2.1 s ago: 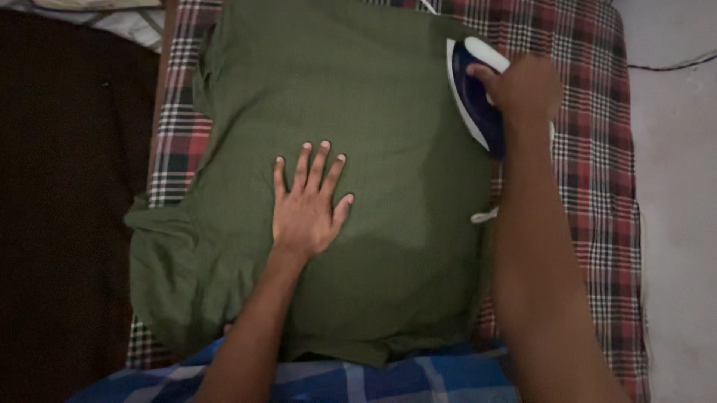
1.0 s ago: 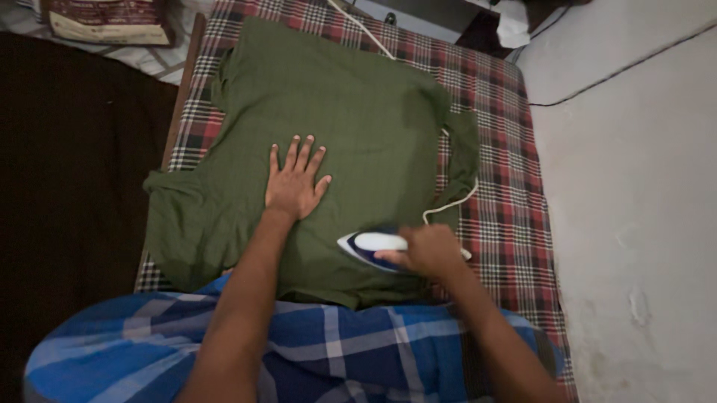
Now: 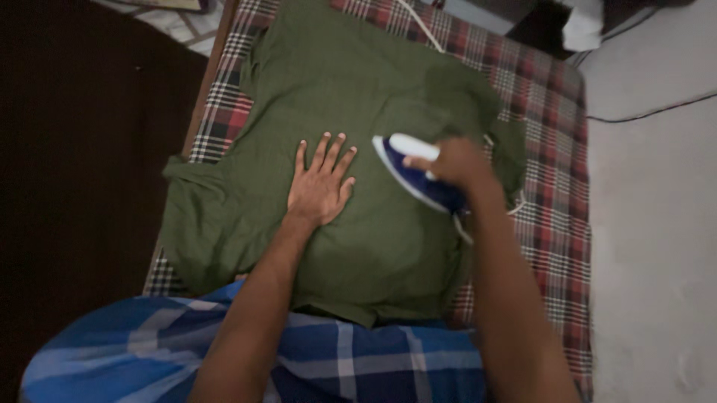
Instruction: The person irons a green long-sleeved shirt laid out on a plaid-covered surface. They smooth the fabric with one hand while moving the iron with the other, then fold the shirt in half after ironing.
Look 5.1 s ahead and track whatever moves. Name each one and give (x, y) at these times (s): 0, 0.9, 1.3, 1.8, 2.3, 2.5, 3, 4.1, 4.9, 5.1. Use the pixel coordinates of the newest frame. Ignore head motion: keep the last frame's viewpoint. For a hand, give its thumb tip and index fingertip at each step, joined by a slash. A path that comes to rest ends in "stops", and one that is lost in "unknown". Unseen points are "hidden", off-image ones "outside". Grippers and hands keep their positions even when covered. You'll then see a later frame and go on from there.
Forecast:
blue and white iron: (418, 170) (406, 242) (420, 154) (412, 161) (405, 244) (403, 243) (407, 146) (387, 249) (408, 128) (411, 111)
left hand: (352, 180)/(352, 146) (354, 179)/(354, 146) (356, 181)/(356, 146) (354, 176)/(354, 142) (345, 162)/(342, 128) (328, 153)/(316, 118) (328, 151)/(315, 114) (333, 152)/(322, 121) (338, 151)/(327, 115) (339, 152)/(329, 116)
right hand: (407, 165)/(437, 170) (397, 244)/(433, 234) (406, 144)/(444, 141) (400, 154)/(430, 157) (395, 244)/(429, 239) (391, 242)/(429, 235) (393, 137)/(434, 137) (377, 248)/(417, 245) (393, 114)/(437, 124) (397, 93)/(439, 105)

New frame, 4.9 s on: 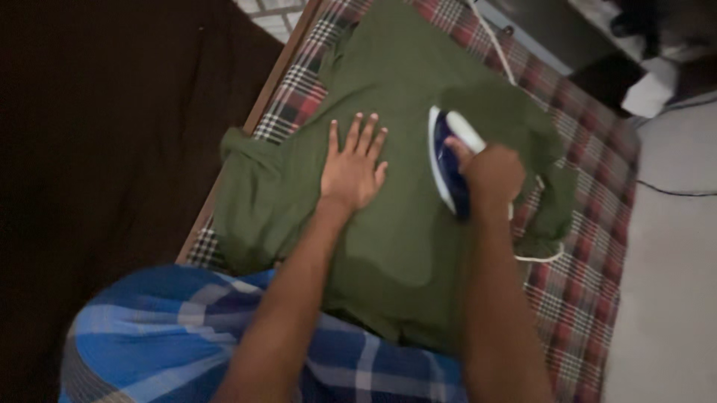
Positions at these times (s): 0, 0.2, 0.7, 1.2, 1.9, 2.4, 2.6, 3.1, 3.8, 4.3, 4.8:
blue and white iron: (456, 159) (462, 143) (449, 212) (459, 295) (484, 175) (479, 183) (458, 249) (442, 310) (528, 305) (604, 355) (613, 366)
left hand: (384, 165)/(382, 128) (384, 167)/(383, 130) (386, 167)/(385, 131) (389, 164)/(387, 127) (387, 166)/(385, 130) (388, 167)/(387, 129) (389, 167)/(389, 129) (389, 165)/(387, 127) (386, 164)/(387, 126) (386, 190)/(389, 167) (339, 262)/(340, 235)
right hand: (446, 142)/(485, 162) (454, 123)/(491, 143) (440, 197)/(472, 214) (452, 282)/(482, 294) (476, 159)/(508, 185) (471, 174)/(493, 191) (448, 246)/(481, 246) (435, 310)/(472, 307) (530, 296)/(538, 304) (615, 337)/(620, 357) (666, 319)/(671, 329)

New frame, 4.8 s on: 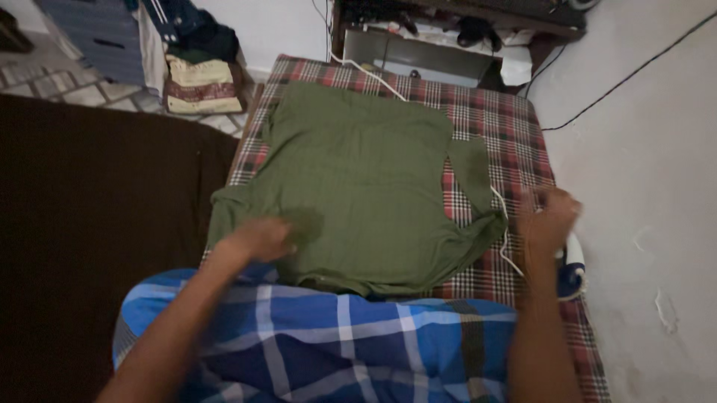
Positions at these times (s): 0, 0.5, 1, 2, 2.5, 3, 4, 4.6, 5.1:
green long-sleeved shirt: (353, 190) (353, 190) (352, 203) (356, 203) (350, 212) (351, 217) (351, 221) (347, 225) (347, 230)
left hand: (291, 250)/(288, 234) (267, 191)/(263, 182) (260, 170)/(253, 154) (229, 214)/(230, 209) (234, 227)/(222, 224) (263, 198)/(246, 187) (239, 241)/(233, 225) (254, 196)/(236, 180) (256, 202)/(239, 180)
right hand: (524, 190)/(535, 196) (442, 216)/(453, 209) (434, 211)/(449, 203) (478, 253)/(477, 247) (452, 251)/(457, 249) (435, 227)/(444, 232) (456, 273)/(464, 271) (440, 216)/(455, 215) (431, 236)/(450, 215)

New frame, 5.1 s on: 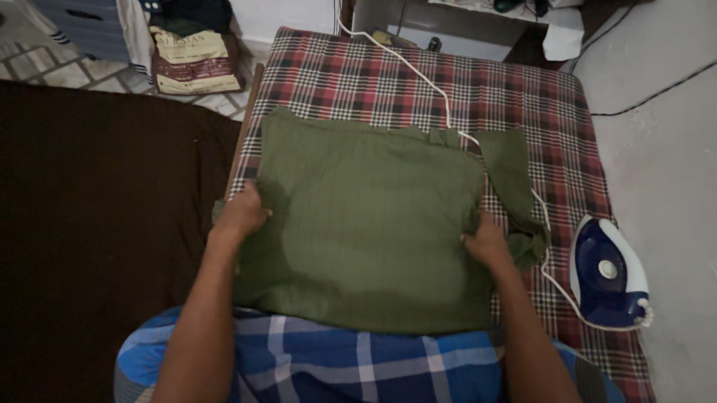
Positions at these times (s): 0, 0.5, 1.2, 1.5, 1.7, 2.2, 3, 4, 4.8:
white power cord: (465, 135) (466, 135) (501, 105) (477, 122) stops
left hand: (268, 211)/(247, 187) (270, 217)/(246, 183) (271, 219)/(247, 179) (269, 219)/(245, 179) (267, 219)/(244, 179) (268, 219)/(244, 178) (267, 218)/(243, 179) (271, 214)/(248, 177) (257, 149)/(241, 166)
right hand: (462, 237)/(484, 212) (474, 146)/(478, 147) (488, 128)/(493, 116) (460, 136)/(470, 141) (458, 141)/(467, 145) (473, 143)/(480, 138) (475, 136)/(484, 137) (454, 138)/(465, 131) (486, 136)/(491, 139)

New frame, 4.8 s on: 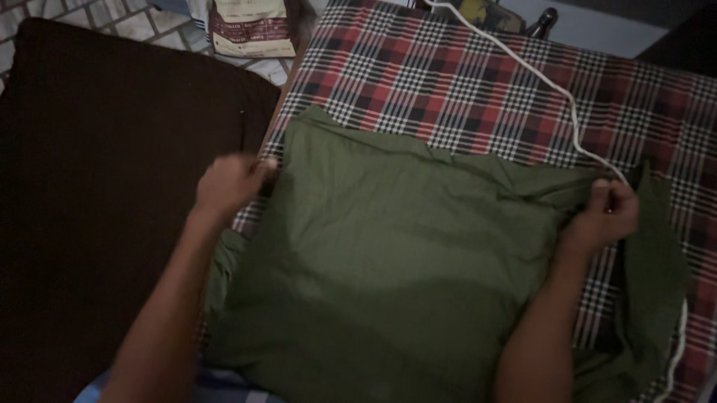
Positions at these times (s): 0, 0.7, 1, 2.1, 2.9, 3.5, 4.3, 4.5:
green long-sleeved shirt: (403, 274) (415, 277) (411, 277) (403, 248) (404, 250) (402, 264) (418, 230) (414, 220)
left hand: (273, 164)/(255, 178) (316, 175)/(313, 162) (318, 184)/(309, 175) (307, 128)/(307, 118) (307, 124)/(302, 125) (298, 104)/(297, 103) unknown
right hand: (601, 180)/(607, 185) (595, 179)/(601, 185) (592, 180)/(599, 187) (596, 186)/(603, 188) (595, 182)/(599, 184) (594, 180)/(599, 177) (681, 101)/(689, 97) (682, 86)/(683, 79)

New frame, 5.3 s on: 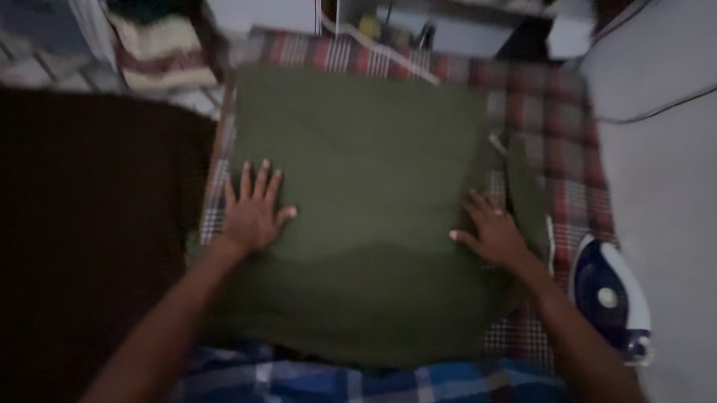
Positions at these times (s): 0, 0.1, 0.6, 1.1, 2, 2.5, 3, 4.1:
blue and white iron: (609, 299) (609, 299) (589, 278) (688, 174) outside outside (596, 257) (583, 276)
white power cord: (496, 143) (496, 143) (496, 143) (496, 143) (609, 164) (572, 259) (578, 254) (614, 98)
left hand: (295, 207)/(278, 167) (283, 253)/(268, 207) (286, 318)/(278, 294) (289, 308)/(280, 280) (280, 300)/(271, 276) (282, 301)/(269, 282) (356, 286)/(354, 276) (591, 123)/(606, 114)
right hand: (455, 231)/(471, 198) (504, 249)/(522, 218) (597, 274)/(624, 291) (663, 249)/(700, 244) outside outside (646, 286)/(668, 296) (640, 313)/(654, 318)

